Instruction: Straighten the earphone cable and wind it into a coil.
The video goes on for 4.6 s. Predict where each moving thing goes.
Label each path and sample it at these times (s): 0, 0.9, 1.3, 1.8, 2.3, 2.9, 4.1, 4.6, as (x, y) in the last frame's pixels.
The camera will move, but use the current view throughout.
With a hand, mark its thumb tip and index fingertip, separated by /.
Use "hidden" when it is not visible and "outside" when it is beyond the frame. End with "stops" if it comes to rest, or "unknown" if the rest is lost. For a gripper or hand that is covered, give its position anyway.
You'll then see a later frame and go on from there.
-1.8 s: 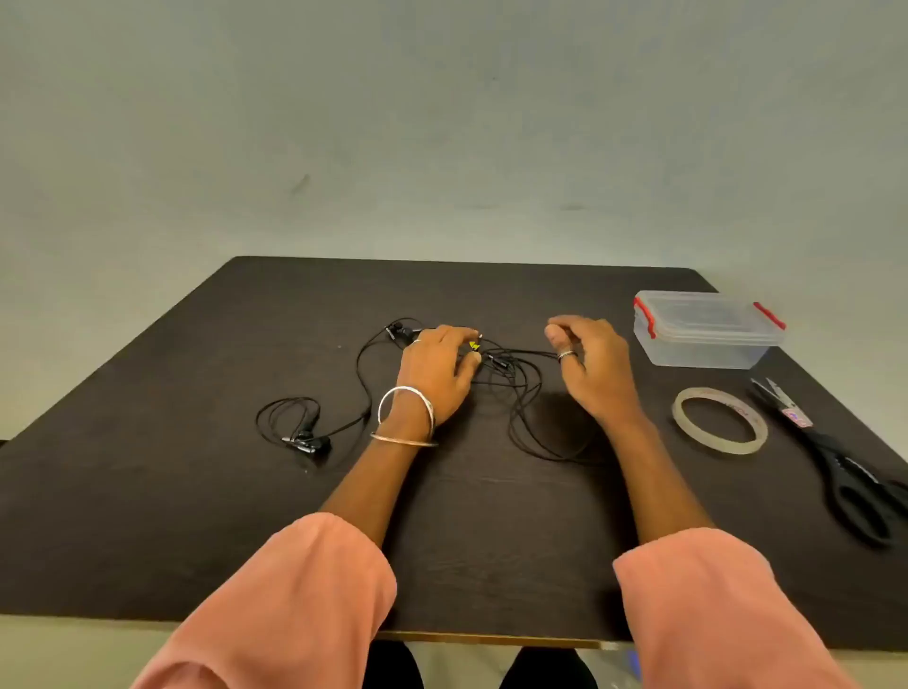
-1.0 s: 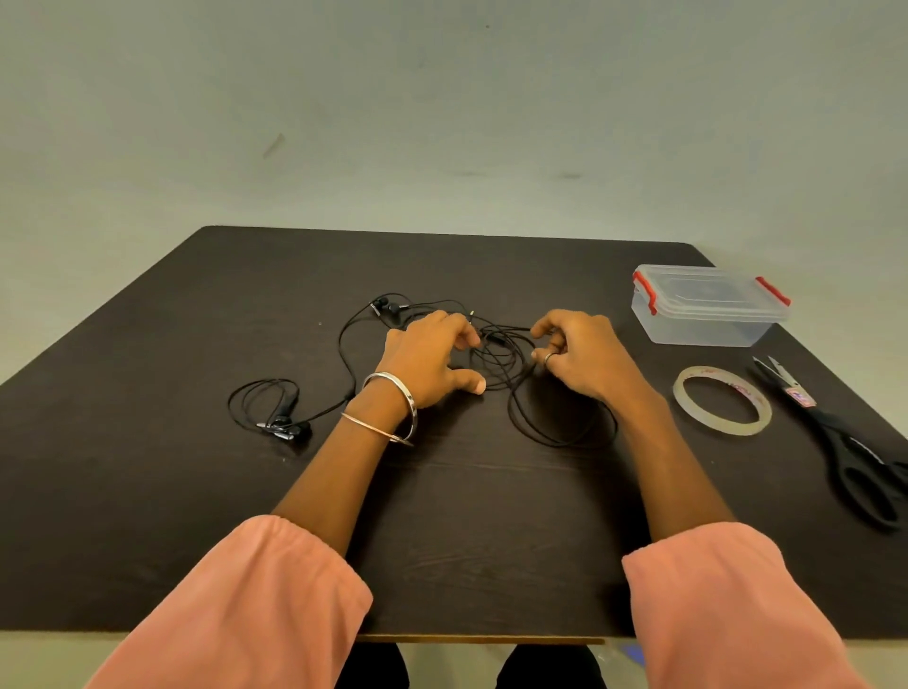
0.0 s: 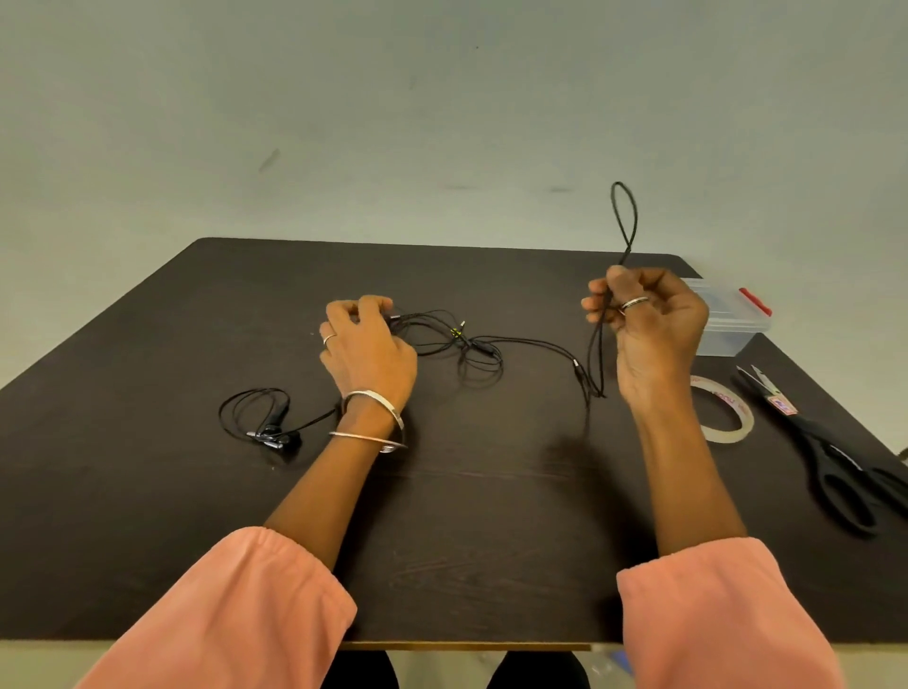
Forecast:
black earphones: (546, 347) (476, 345) (486, 236) (483, 88) (474, 98) (509, 139) (471, 134) (394, 163)
left hand: (383, 340)/(385, 307) (368, 314)/(400, 301) (479, 287)/(468, 257) (405, 99)/(424, 119) outside/(380, 6) (459, 66)/(476, 88) outside/(401, 44) (262, 14)/(287, 24)
right hand: (611, 268)/(618, 275) (507, 334)/(489, 339) (533, 202)/(519, 204) (607, 113)/(599, 101) (589, 246)/(576, 257) (489, 130)/(490, 146) (524, 240)/(533, 246) (591, 268)/(574, 270)

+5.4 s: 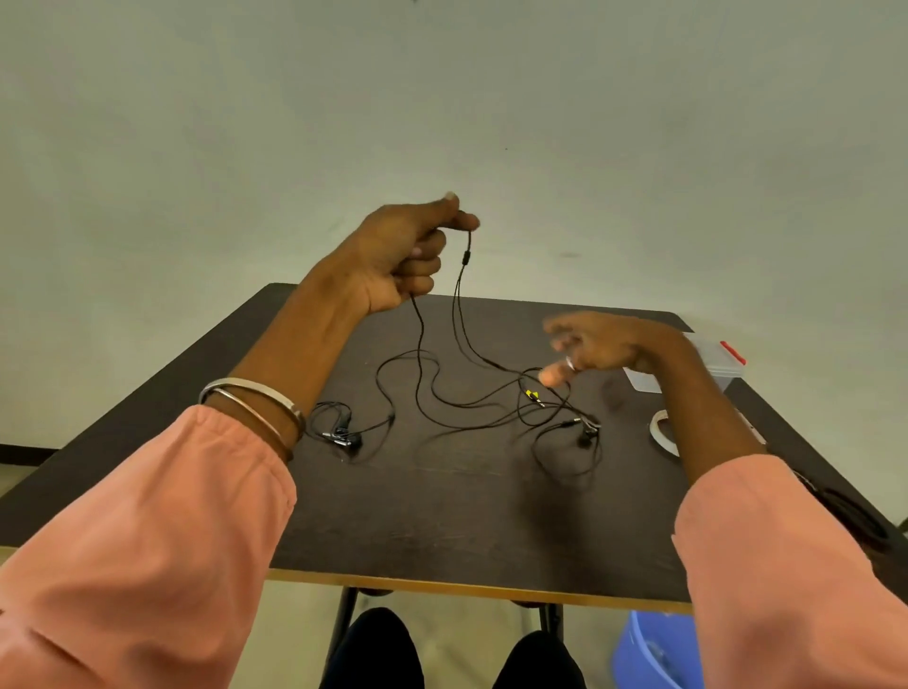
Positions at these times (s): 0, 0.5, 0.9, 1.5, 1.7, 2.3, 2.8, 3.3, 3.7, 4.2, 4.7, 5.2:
black earphones: (460, 305) (462, 305) (492, 267) (537, 317) (526, 280) (497, 360) (549, 331) (546, 437) (574, 445) (548, 441) (575, 433) (542, 414)
black earphones with yellow tag: (390, 358) (390, 358) (390, 358) (390, 358) (390, 358) (390, 358) (390, 358) (390, 358) (503, 348) (410, 351) stops
left hand: (456, 198)/(474, 228) (456, 205)/(472, 224) (427, 194)/(446, 209) (510, 249)/(518, 284) (501, 267)/(504, 307) (471, 313)/(475, 348) (455, 343)/(458, 378) (460, 367)/(460, 402) (452, 370)/(453, 405) (470, 356)/(474, 388) (457, 349)/(467, 377) (480, 343)/(489, 369)
right hand: (545, 381)/(543, 337) (492, 324)/(489, 307) (517, 317)/(503, 340) (534, 286)/(528, 264) (554, 281)/(542, 298) (517, 338)/(517, 315) (647, 302)/(635, 306) (549, 418)/(534, 394) (533, 348)/(525, 341) (478, 360)/(477, 381) (604, 340)/(602, 345) (524, 334)/(519, 339)

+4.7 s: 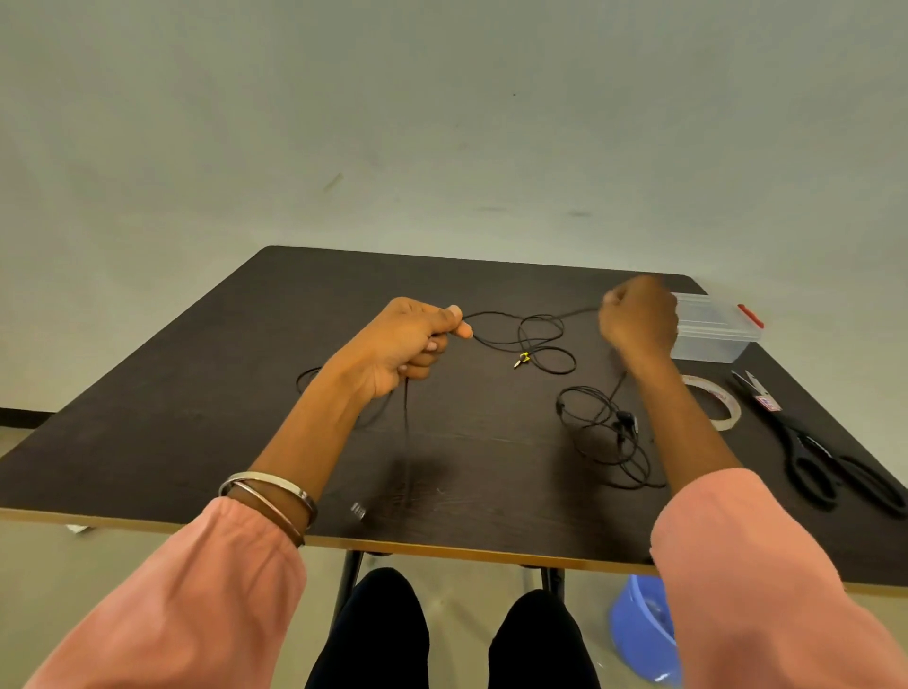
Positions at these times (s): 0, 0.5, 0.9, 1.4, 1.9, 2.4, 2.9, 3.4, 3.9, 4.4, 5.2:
black earphones: (582, 398) (547, 378) (567, 389) (497, 315) (498, 309) (468, 327) (456, 345) (497, 348) (495, 341) (451, 334) (506, 340)
left hand: (459, 309)/(469, 339) (483, 304)/(492, 332) (472, 318)/(486, 338) (473, 323)/(485, 342) (471, 339)/(495, 329) (441, 307)/(455, 288) (452, 326)/(449, 301) (492, 361)/(514, 330) (498, 351)/(516, 325) (448, 314)/(452, 293) (492, 356)/(516, 338)
right hand: (615, 301)/(613, 306) (530, 295)/(525, 301) (525, 316)/(523, 282) (522, 305)/(512, 308) (546, 335)/(520, 306) (473, 353)/(464, 341) (467, 351)/(475, 362) (498, 312)/(509, 327) (508, 300)/(504, 317) (463, 366)/(462, 367) (513, 301)/(520, 318)

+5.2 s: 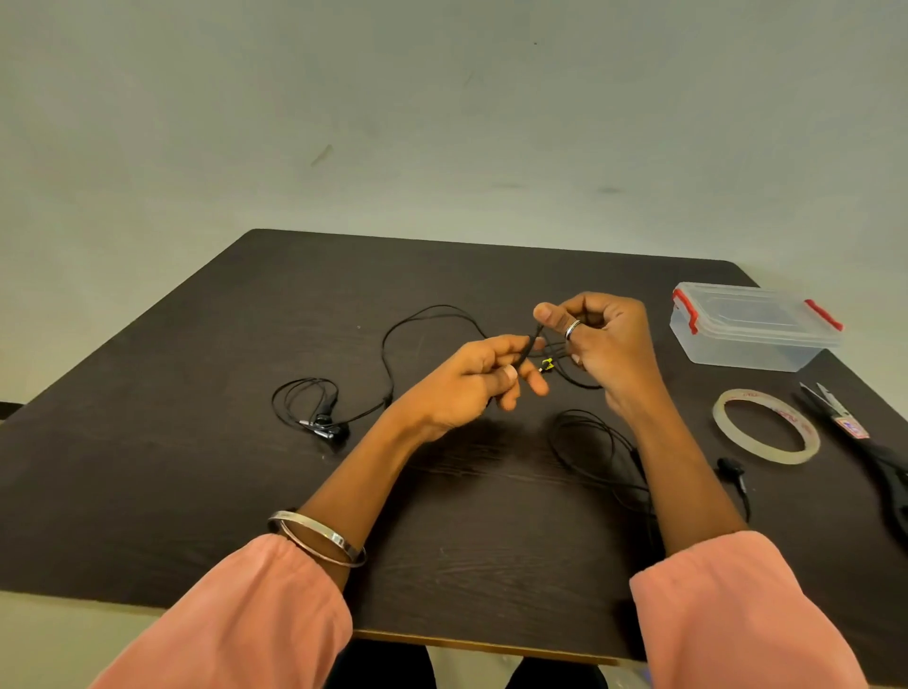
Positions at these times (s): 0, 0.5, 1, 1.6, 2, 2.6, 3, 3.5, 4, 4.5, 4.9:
black earphones: (526, 349) (489, 319) (464, 336) (536, 359) (498, 325) (456, 334) (511, 343) (521, 344) (449, 320) (459, 351) (512, 358)
left hand: (508, 370)/(538, 347) (479, 318)/(510, 307) (457, 330)/(480, 315) (516, 369)/(540, 374) (476, 311)/(512, 306) (445, 320)/(473, 308) (498, 359)/(518, 340) (508, 350)/(538, 349) (441, 304)/(465, 296) (461, 322)/(473, 308) (503, 363)/(526, 379)
right hand: (537, 302)/(545, 323) (516, 324)/(507, 345) (488, 370)/(487, 378) (544, 320)/(541, 311) (534, 338)/(524, 343) (480, 370)/(479, 375) (532, 315)/(531, 327) (559, 313)/(552, 308) (477, 379)/(468, 382) (480, 389)/(467, 371) (516, 363)/(511, 334)

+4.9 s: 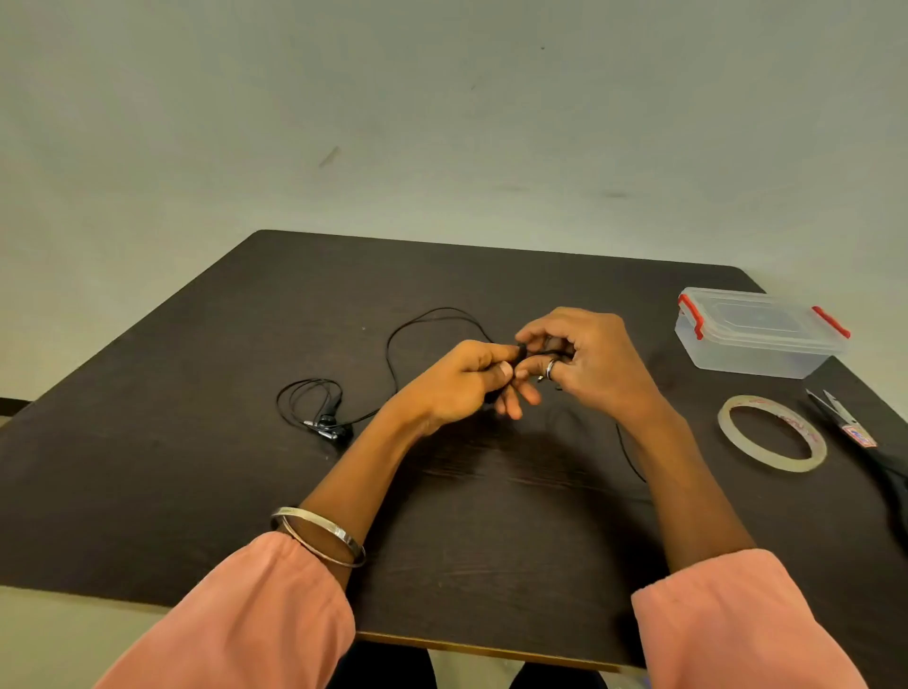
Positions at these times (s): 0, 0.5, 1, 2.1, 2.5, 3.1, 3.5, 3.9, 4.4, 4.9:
black earphones: (516, 362) (521, 370) (458, 316) (523, 353) (509, 346) (493, 353) (499, 351) (505, 353) (498, 355) (508, 358)
left hand: (507, 367)/(531, 383) (513, 367)/(535, 388) (450, 305)/(483, 295) (518, 335)/(542, 369) (490, 309)/(519, 335) (475, 306)/(506, 321) (479, 306)/(499, 339) (482, 310)/(488, 343) (479, 312)/(480, 345) (492, 319)/(492, 350)
right hand: (520, 367)/(516, 338) (549, 346)/(532, 337) (493, 368)/(489, 373) (535, 324)/(535, 311) (520, 333)/(515, 318) (503, 338)/(485, 347) (506, 349)/(502, 345) (511, 353)/(516, 323) (492, 353)/(500, 320) (529, 317)/(519, 312)

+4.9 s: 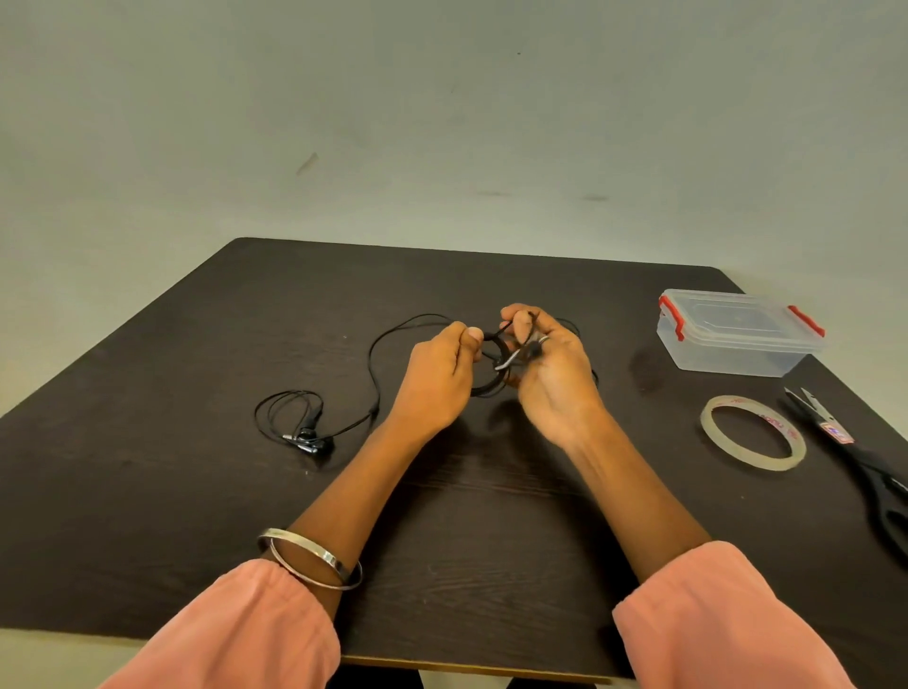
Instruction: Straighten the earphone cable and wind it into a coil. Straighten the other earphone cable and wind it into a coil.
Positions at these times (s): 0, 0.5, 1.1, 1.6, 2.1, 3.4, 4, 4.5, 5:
black earphones: (491, 364) (469, 339) (498, 356) (528, 390) (611, 457) (608, 474) stops
black earphones with yellow tag: (387, 330) (387, 330) (387, 330) (387, 330) (387, 330) (411, 325) (412, 283) (309, 219) (309, 323)
left hand: (474, 325)/(475, 356) (444, 303)/(466, 327) (470, 318)/(487, 333) (493, 350)/(514, 371) (574, 406)/(571, 404) (403, 378)/(386, 365) (408, 235)/(425, 251) (281, 142)/(302, 140) (424, 148)/(439, 149)
right hand: (511, 322)/(500, 318) (514, 371)/(503, 341) (496, 356)/(492, 325) (545, 378)/(536, 335) (610, 407)/(607, 412) (514, 361)/(517, 369) (460, 273)/(462, 279) (452, 397)/(439, 385) (427, 230)/(429, 175)

